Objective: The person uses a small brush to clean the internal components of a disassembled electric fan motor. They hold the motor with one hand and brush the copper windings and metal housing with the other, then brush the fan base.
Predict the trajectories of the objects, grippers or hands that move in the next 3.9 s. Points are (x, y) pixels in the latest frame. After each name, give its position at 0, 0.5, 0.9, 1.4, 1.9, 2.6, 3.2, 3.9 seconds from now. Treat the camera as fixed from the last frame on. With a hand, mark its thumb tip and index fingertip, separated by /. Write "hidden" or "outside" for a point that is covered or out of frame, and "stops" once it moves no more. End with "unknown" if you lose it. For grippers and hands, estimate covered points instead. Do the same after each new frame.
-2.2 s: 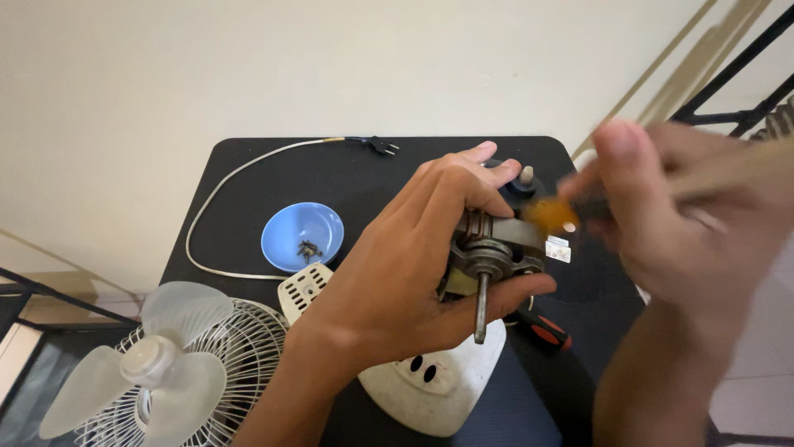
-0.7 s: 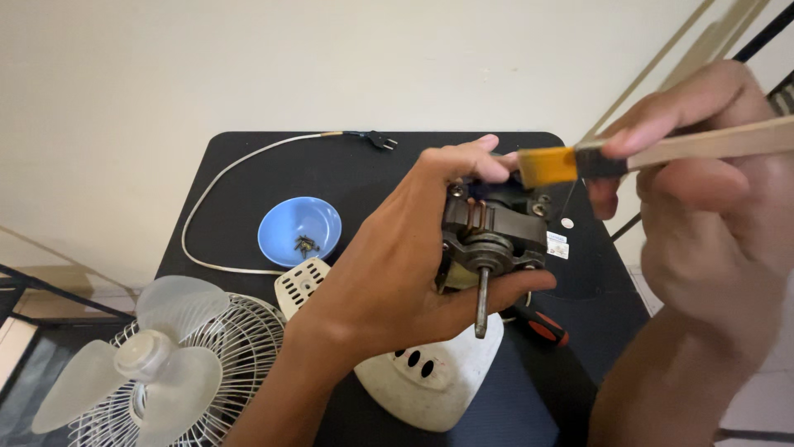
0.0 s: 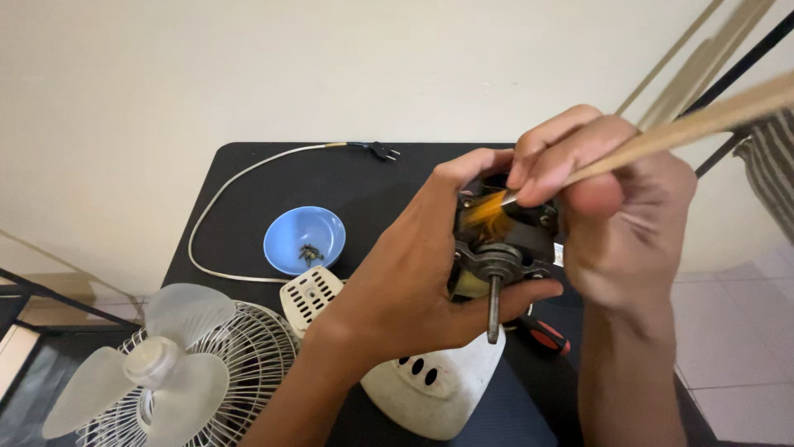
metal fan motor on white base: (502, 248) (504, 250) (510, 247) (501, 249) (486, 300) (500, 336) (508, 359) (497, 360)
wooden brush with orange bristles: (645, 144) (652, 117) (678, 127) (692, 147) (718, 299) (753, 336) (740, 342) (708, 401)
left hand: (552, 303)/(493, 162) (551, 301)/(467, 149) (570, 291)/(474, 173) (545, 293)/(459, 189) (500, 369)/(483, 217) (482, 385)/(519, 281) (488, 408)/(547, 308) (461, 404)/(535, 323)
right hand: (582, 188)/(538, 195) (603, 150)/(564, 191) (659, 168)/(602, 186) (592, 172)/(572, 171) (599, 284)/(599, 261) (599, 307)/(602, 288) (591, 318)/(591, 307) (577, 380)/(569, 363)

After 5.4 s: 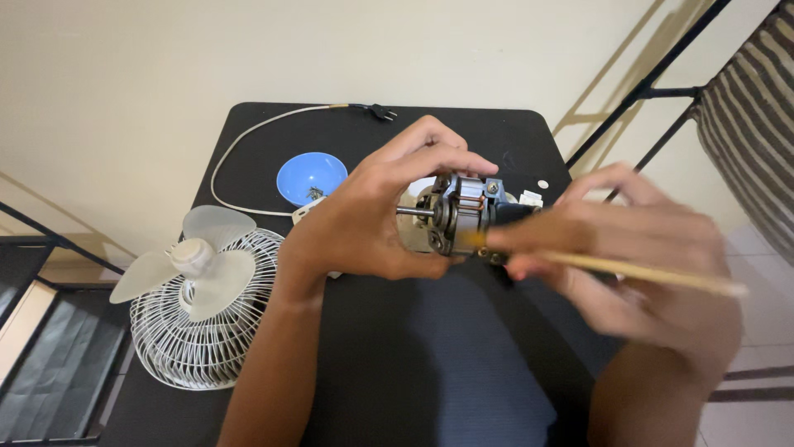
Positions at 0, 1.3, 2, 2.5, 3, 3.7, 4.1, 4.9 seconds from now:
metal fan motor on white base: (466, 216) (460, 211) (465, 204) (468, 194) (471, 198) (466, 191) (466, 191) (474, 195)
wooden brush with orange bristles: (602, 264) (585, 235) (609, 184) (612, 180) (607, 221) (605, 205) (600, 211) (617, 204)
left hand: (446, 263)/(488, 178) (451, 253)/(479, 149) (459, 242)/(472, 143) (467, 245)/(474, 143) (466, 254)/(477, 161) (471, 252)/(471, 156) (468, 253)/(468, 157) (473, 255)/(478, 156)
right hand: (511, 260)/(507, 242) (513, 238)/(507, 229) (533, 180)/(525, 178) (544, 167)/(536, 167) (520, 232)/(518, 232) (530, 207)/(517, 214) (536, 218)/(513, 223) (546, 212)/(535, 190)

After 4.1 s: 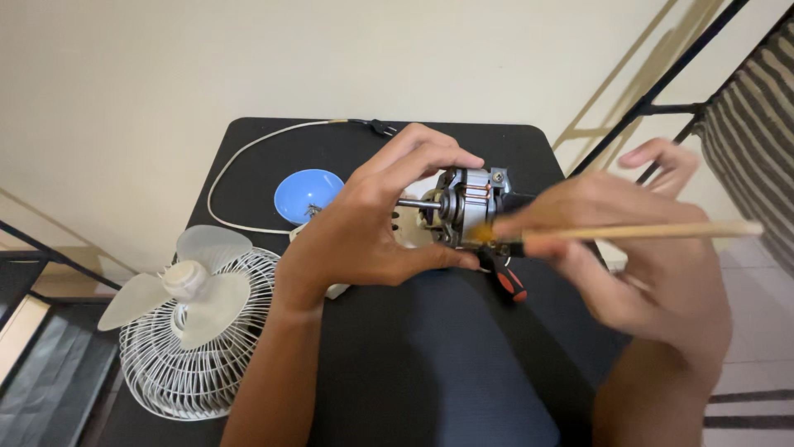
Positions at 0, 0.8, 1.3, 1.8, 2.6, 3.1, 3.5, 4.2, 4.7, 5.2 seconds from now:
metal fan motor on white base: (471, 209) (480, 212) (479, 213) (477, 210) (482, 205) (480, 198) (479, 199) (505, 210) (490, 181) (475, 187)
wooden brush with orange bristles: (614, 232) (631, 224) (628, 213) (613, 216) (618, 197) (613, 200) (616, 202) (629, 226) (615, 226) (594, 185)
left hand: (474, 273)/(474, 174) (478, 274)/(484, 172) (479, 273)/(484, 169) (479, 272)/(482, 168) (479, 265)/(477, 163) (479, 255)/(476, 154) (475, 258)/(472, 153) (505, 285)/(500, 148) (486, 239)/(483, 126) (471, 236)/(465, 142)
right hand: (545, 237)/(521, 243) (556, 231)/(543, 208) (558, 215)/(542, 209) (543, 219)/(532, 210) (542, 195)/(536, 183) (535, 206)/(529, 191) (543, 191)/(537, 172) (615, 227)/(579, 224) (545, 203)/(537, 180) (531, 169)/(523, 162)

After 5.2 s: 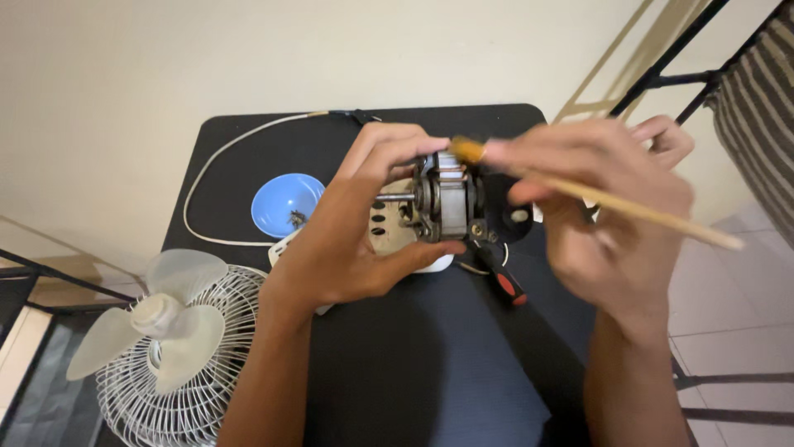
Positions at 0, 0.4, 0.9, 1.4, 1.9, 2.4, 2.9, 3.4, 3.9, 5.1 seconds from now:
wooden brush with orange bristles: (593, 195) (582, 217) (624, 208) (634, 210) (634, 197) (618, 206) (621, 189) (618, 156) (624, 153) (610, 166)
left hand: (455, 253)/(438, 149) (457, 251)/(439, 146) (450, 253)/(440, 148) (458, 258)/(444, 149) (459, 259)/(441, 149) (460, 255)/(430, 138) (461, 253)/(406, 125) (462, 253)/(425, 169) (462, 262)/(432, 180) (463, 246)/(435, 141)
right hand: (517, 176)/(507, 169) (524, 195)/(509, 201) (531, 212)/(506, 218) (550, 195)/(526, 195) (566, 185)/(531, 188) (543, 193)/(536, 181) (531, 184)/(537, 170) (520, 171)/(523, 157) (534, 154)/(532, 159) (541, 160)/(521, 173)

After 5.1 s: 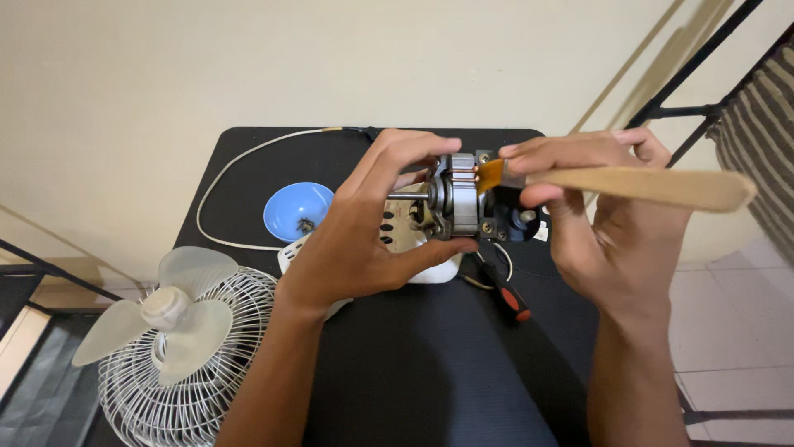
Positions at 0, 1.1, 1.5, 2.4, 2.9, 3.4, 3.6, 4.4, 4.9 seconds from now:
wooden brush with orange bristles: (614, 181) (633, 190) (614, 194) (601, 186) (622, 183) (633, 200) (638, 199) (601, 185) (592, 195)
left hand: (473, 252)/(452, 152) (471, 255)/(460, 152) (470, 259)/(469, 146) (472, 262)/(467, 151) (474, 264)/(465, 160) (476, 266)/(468, 162) (477, 263)/(468, 157) (474, 262)/(467, 157) (468, 257)/(466, 150)
right hand: (549, 173)/(531, 184) (547, 198)/(531, 186) (555, 186)/(531, 173) (536, 180)/(521, 191) (554, 189)/(546, 192) (556, 198)/(550, 214) (553, 202)/(543, 209) (496, 213)/(518, 199) (496, 216)/(515, 211)

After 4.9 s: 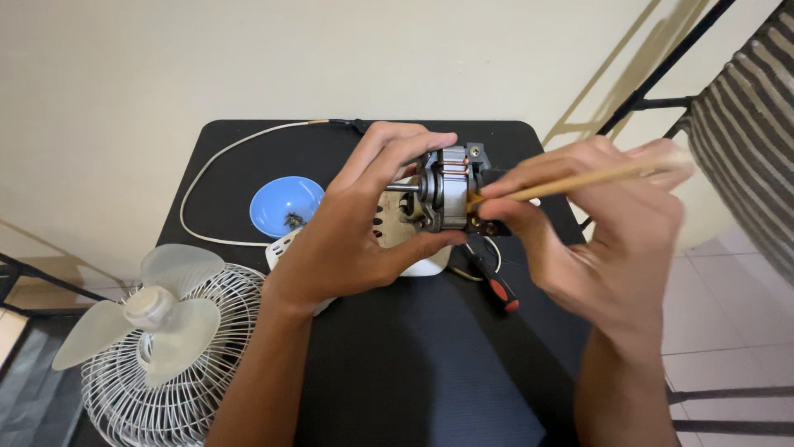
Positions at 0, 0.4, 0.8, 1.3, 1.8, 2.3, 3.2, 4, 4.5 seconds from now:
wooden brush with orange bristles: (578, 181) (579, 155) (614, 166) (588, 171) (605, 193) (605, 185) (629, 161) (620, 162) (608, 128)
left hand: (456, 247)/(452, 137) (460, 243)/(453, 131) (463, 243)/(452, 137) (462, 248)/(454, 132) (464, 243)/(454, 129) (464, 245)/(454, 130) (474, 238)/(456, 129) (465, 242)/(452, 140) (465, 243)/(445, 144)
right hand: (483, 205)/(502, 199) (482, 192)/(502, 179) (509, 175)/(535, 164) (498, 191)/(514, 183) (535, 180)/(510, 201) (503, 195)/(503, 197) (556, 121)/(554, 151) (533, 128)/(506, 162) (504, 107)/(482, 154)

